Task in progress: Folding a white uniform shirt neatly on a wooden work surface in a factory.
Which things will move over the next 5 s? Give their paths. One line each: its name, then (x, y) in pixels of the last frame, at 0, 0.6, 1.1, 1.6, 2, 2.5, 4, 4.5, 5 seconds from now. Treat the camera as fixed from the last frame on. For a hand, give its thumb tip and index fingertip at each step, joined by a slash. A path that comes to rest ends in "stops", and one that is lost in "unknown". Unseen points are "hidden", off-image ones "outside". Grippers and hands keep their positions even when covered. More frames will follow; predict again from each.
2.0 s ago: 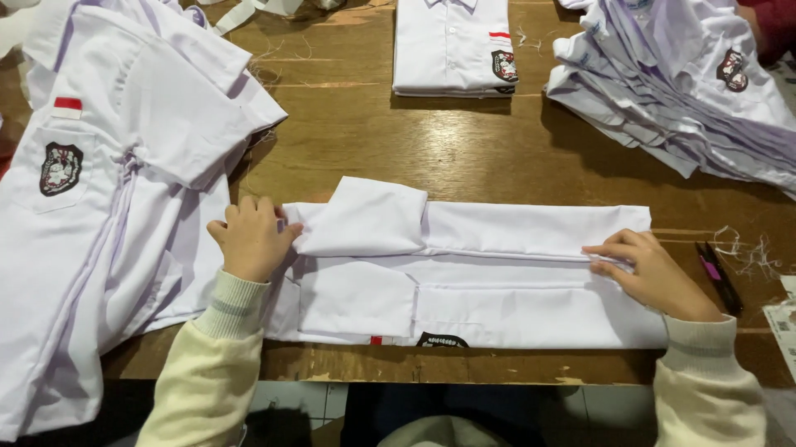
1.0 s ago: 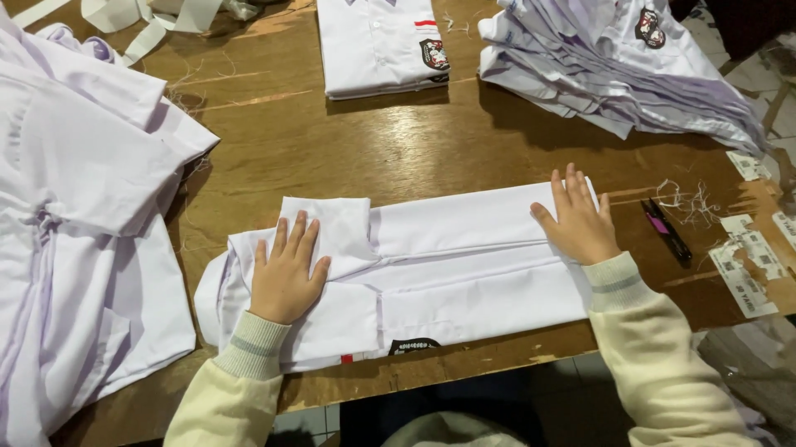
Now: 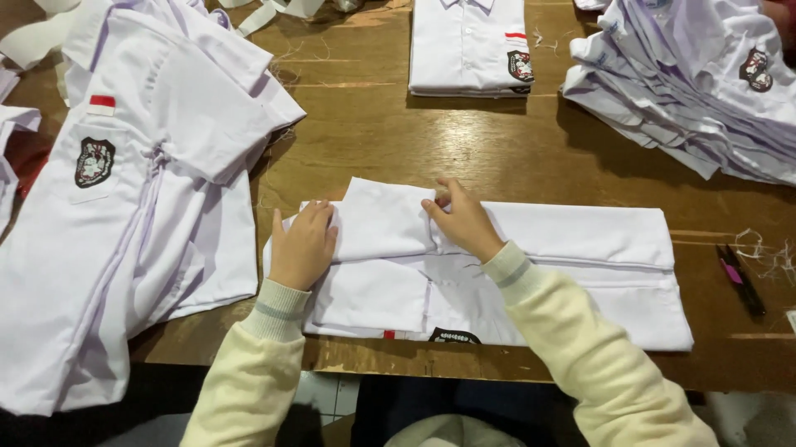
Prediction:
left hand: (335, 229)/(332, 208) (293, 203)/(292, 206) (298, 202)/(297, 200) (299, 224)/(290, 213) (303, 209)/(296, 211) (304, 201)/(301, 197) (290, 191)/(290, 183) (357, 216)/(334, 163) (342, 308)/(342, 297)
right hand: (425, 203)/(438, 181) (422, 205)/(434, 190) (426, 203)/(435, 190) (426, 203)/(434, 191) (426, 203)/(434, 190) (426, 203)/(434, 192) (427, 204)/(434, 190) (416, 230)/(421, 188) (446, 306)/(428, 306)

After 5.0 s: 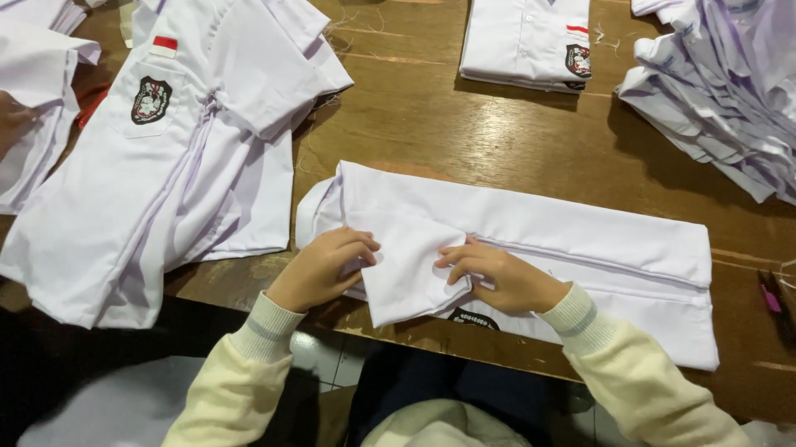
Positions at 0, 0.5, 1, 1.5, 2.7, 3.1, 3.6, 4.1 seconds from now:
left hand: (367, 275)/(369, 264) (369, 238)/(360, 244) (368, 220)/(363, 210) (369, 213)/(366, 204) (385, 208)/(387, 199) (407, 226)/(399, 194) (397, 202)/(391, 174) (397, 206)/(374, 172)
right hand: (470, 288)/(454, 285) (465, 218)/(463, 216) (454, 208)/(464, 193) (450, 211)/(461, 193) (444, 208)/(451, 189) (417, 233)/(425, 202) (419, 215)/(437, 182) (439, 215)/(456, 187)

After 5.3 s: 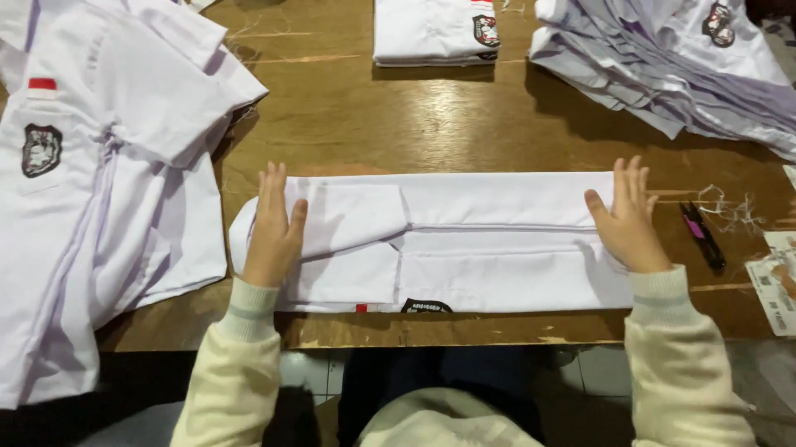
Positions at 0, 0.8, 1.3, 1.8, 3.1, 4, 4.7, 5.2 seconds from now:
left hand: (302, 201)/(281, 166) (375, 285)/(377, 247) (393, 299)/(398, 275) (400, 298)/(400, 263) (279, 259)/(277, 251) (393, 281)/(383, 240) (384, 287)/(375, 246) (311, 254)/(315, 239)
right hand: (589, 189)/(622, 159) (576, 283)/(583, 241) (423, 300)/(412, 276) (412, 296)/(400, 260) (608, 252)/(616, 255) (409, 306)/(412, 259) (579, 276)/(607, 239) (581, 248)/(575, 222)

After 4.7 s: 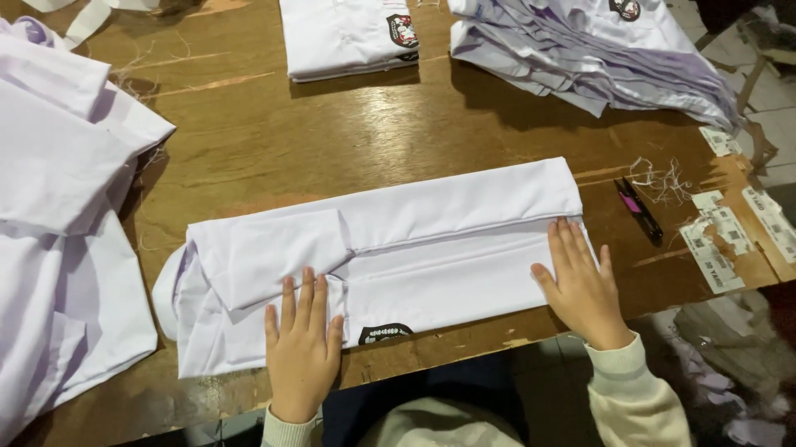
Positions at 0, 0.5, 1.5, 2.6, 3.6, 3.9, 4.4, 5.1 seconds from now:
white uniform shirt: (383, 261) (386, 264) (389, 257) (387, 258) (403, 267) (399, 264) (383, 273) (391, 263)
left hand: (338, 318)/(322, 277) (253, 299)/(254, 282) (287, 236)/(246, 209) (236, 222)/(222, 203) (192, 327)/(189, 347) (191, 335)/(190, 349) (193, 326)/(184, 323) (189, 301)/(170, 312)
right hand: (533, 267)/(554, 225) (530, 240)/(520, 215) (343, 231)/(349, 192) (512, 186)/(539, 158) (197, 223)/(206, 216) (202, 221)/(213, 212) (177, 292)/(168, 296) (203, 272)/(171, 286)

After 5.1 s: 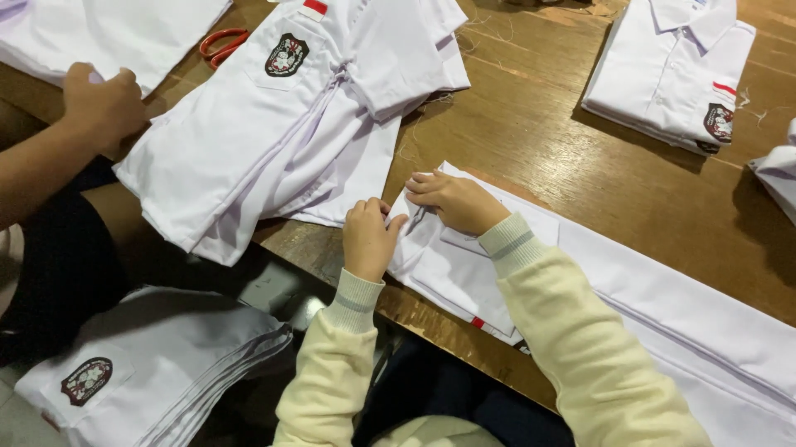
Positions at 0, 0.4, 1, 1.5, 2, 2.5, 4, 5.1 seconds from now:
left hand: (404, 217)/(386, 214) (396, 225)/(381, 217) (409, 219)/(403, 226) (404, 227)/(401, 222) (410, 221)/(404, 220) (414, 211)/(416, 203) (411, 208)/(426, 180) (393, 228)/(419, 190)
right hand: (432, 204)/(405, 198) (440, 207)/(405, 199) (438, 183)/(412, 186) (425, 203)/(419, 200) (428, 200)/(427, 198) (439, 166)/(435, 167) (435, 162)/(438, 149) (389, 269)/(396, 262)

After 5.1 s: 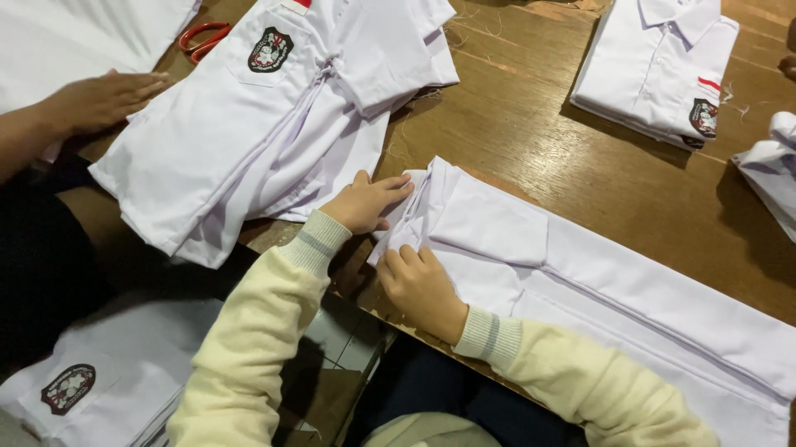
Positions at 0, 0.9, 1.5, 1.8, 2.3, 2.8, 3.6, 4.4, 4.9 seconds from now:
left hand: (384, 228)/(410, 189) (381, 225)/(412, 190) (409, 257)/(397, 240) (391, 257)/(375, 246) (387, 260)/(372, 266) (385, 262)/(373, 275) (391, 268)/(381, 277) (407, 249)/(394, 243) (432, 252)/(411, 246)
right hand: (380, 270)/(387, 263) (416, 377)/(399, 338) outside outside outside outside outside (779, 444)/outside (773, 438)/(787, 446)

